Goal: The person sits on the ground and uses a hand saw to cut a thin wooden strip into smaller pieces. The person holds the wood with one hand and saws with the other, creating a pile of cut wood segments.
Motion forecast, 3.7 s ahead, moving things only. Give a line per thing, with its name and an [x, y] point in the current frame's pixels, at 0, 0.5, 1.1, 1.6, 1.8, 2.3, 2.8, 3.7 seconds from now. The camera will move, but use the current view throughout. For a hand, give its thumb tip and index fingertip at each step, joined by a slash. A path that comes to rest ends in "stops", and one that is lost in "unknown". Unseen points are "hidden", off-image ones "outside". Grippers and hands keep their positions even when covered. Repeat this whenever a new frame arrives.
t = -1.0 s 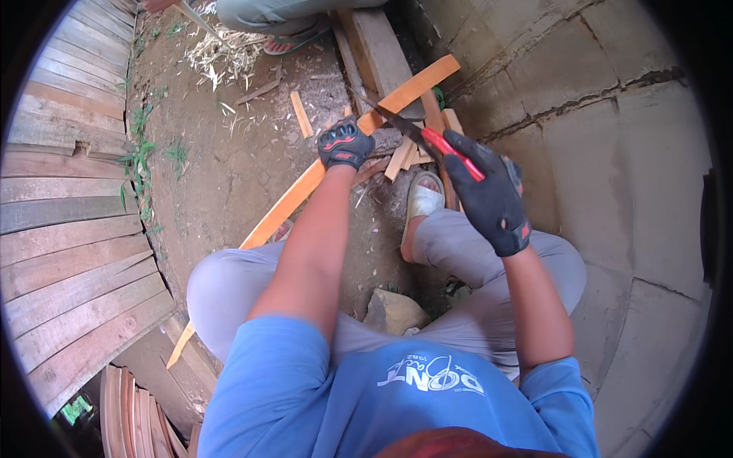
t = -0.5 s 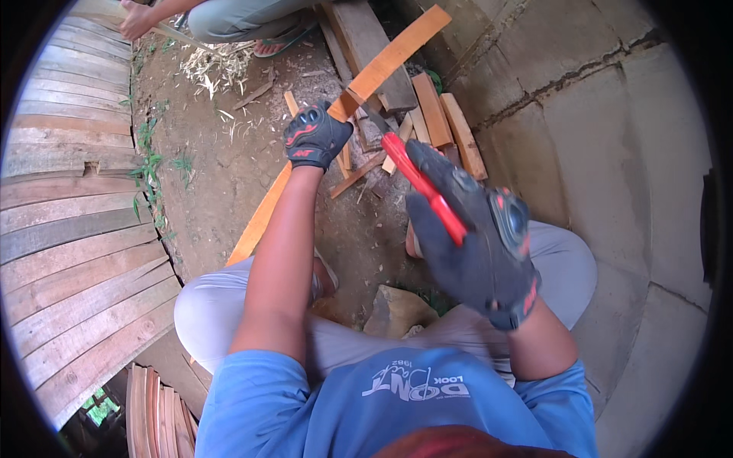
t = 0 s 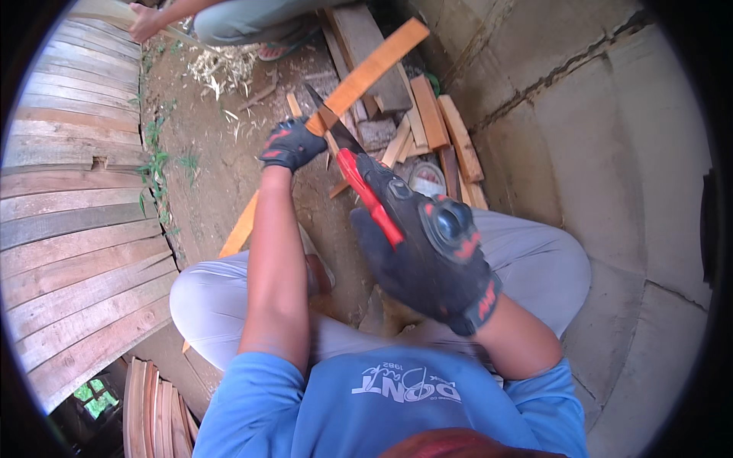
red-handled hand saw: [349, 158] [323, 168] [338, 164] [449, 76] [522, 53] [530, 66] [519, 77] [505, 76]
long thin orange wooden strip: [295, 147] [296, 158] [301, 167] [313, 165] [313, 159] [308, 155] [298, 148] [308, 208]
left hand: [319, 137]/[308, 126] [308, 157]/[295, 148] [326, 157]/[308, 155] [334, 169]/[316, 150] [326, 177]/[313, 157] [320, 159]/[303, 151] [319, 158]/[292, 139] [359, 185]/[341, 175]
right hand: [372, 223]/[368, 177] [341, 221]/[336, 190] [347, 202]/[336, 172] [476, 119]/[478, 71] [537, 102]/[547, 60] [564, 113]/[570, 70] [544, 111]/[549, 78] [530, 116]/[536, 76]

